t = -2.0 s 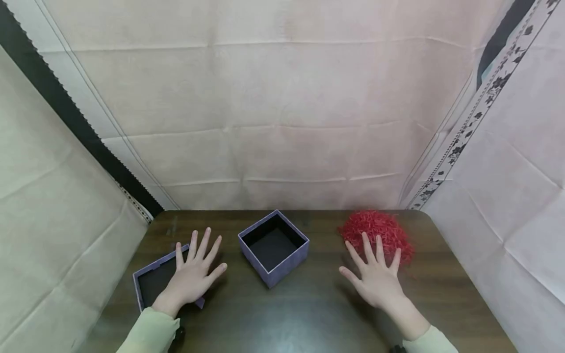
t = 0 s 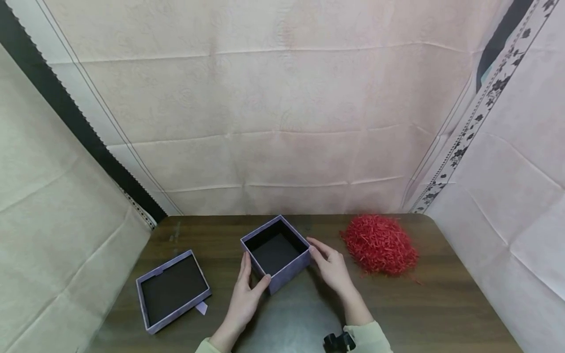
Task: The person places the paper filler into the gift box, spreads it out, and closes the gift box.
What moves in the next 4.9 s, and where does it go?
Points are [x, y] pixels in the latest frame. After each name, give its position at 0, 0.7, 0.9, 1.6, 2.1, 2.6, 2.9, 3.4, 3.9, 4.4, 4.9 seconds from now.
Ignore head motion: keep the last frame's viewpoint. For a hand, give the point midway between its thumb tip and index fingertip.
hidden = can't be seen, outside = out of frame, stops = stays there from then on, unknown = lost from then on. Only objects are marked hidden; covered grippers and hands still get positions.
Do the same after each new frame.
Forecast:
clump of red shredded paper: hidden hidden hidden hidden hidden [380, 238] [378, 236] [375, 230] [382, 216] [386, 205] [379, 201]
right hand: [307, 243] [309, 247] [309, 249] [311, 252] [358, 228] [368, 234] [373, 234] [380, 226] [388, 214] [392, 205] [383, 201]

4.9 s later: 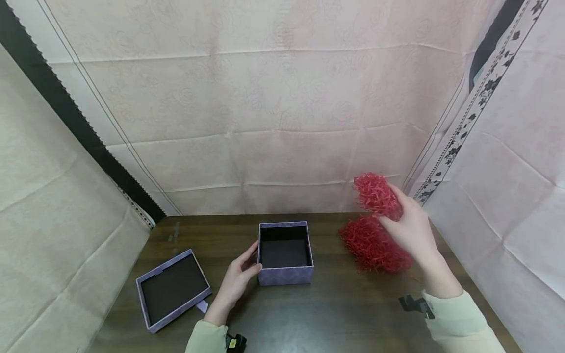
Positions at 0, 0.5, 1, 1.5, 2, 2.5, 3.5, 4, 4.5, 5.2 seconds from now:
clump of red shredded paper: [377, 198] [358, 200] [332, 206] [302, 208] [280, 206] [280, 224] [274, 241] [276, 248] stops
right hand: [381, 198] [361, 201] [335, 205] [305, 207] [279, 202] [281, 220] [272, 241] [268, 246] [275, 255] [287, 253]

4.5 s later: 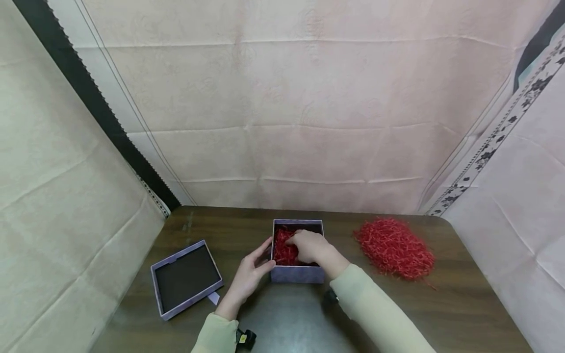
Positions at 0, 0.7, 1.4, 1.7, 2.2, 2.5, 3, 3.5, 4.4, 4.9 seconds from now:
right hand: [288, 253] [300, 251] [295, 249] [294, 248] [294, 244] [294, 242] [301, 233] [320, 229] [365, 236] [380, 243]

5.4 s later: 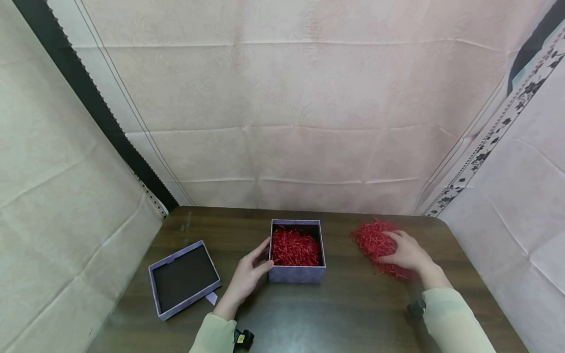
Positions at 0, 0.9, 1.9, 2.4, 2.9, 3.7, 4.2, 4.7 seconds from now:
clump of red shredded paper: [385, 248] [384, 250] [385, 231] [359, 227] [330, 223] [285, 222] [270, 218] [282, 228]
right hand: [377, 246] [381, 247] [385, 226] [360, 223] [332, 220] [286, 219] [271, 215] [284, 225]

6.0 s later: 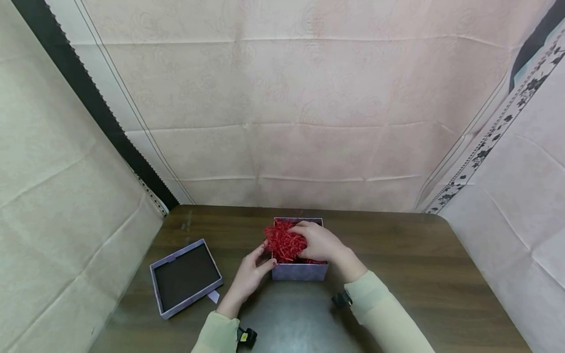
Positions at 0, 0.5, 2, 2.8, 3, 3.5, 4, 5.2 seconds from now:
right hand: [290, 244] [289, 245] [284, 247] [302, 249] [300, 244] [301, 233] [306, 244] [276, 247]

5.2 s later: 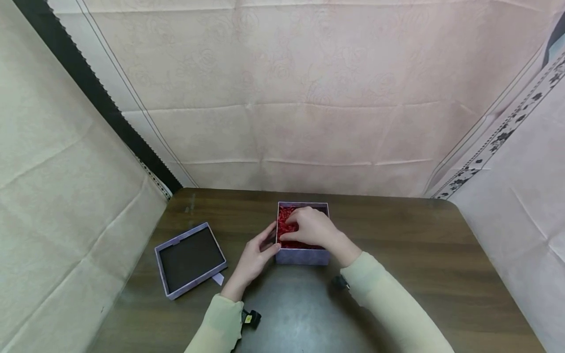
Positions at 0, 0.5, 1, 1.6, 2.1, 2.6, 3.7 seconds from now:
left hand: [276, 232] [276, 232] [277, 233] [276, 232] [277, 233] [277, 233] [259, 230]
right hand: [281, 234] [285, 230] [285, 231] [311, 218] [323, 223] [323, 233] [324, 236]

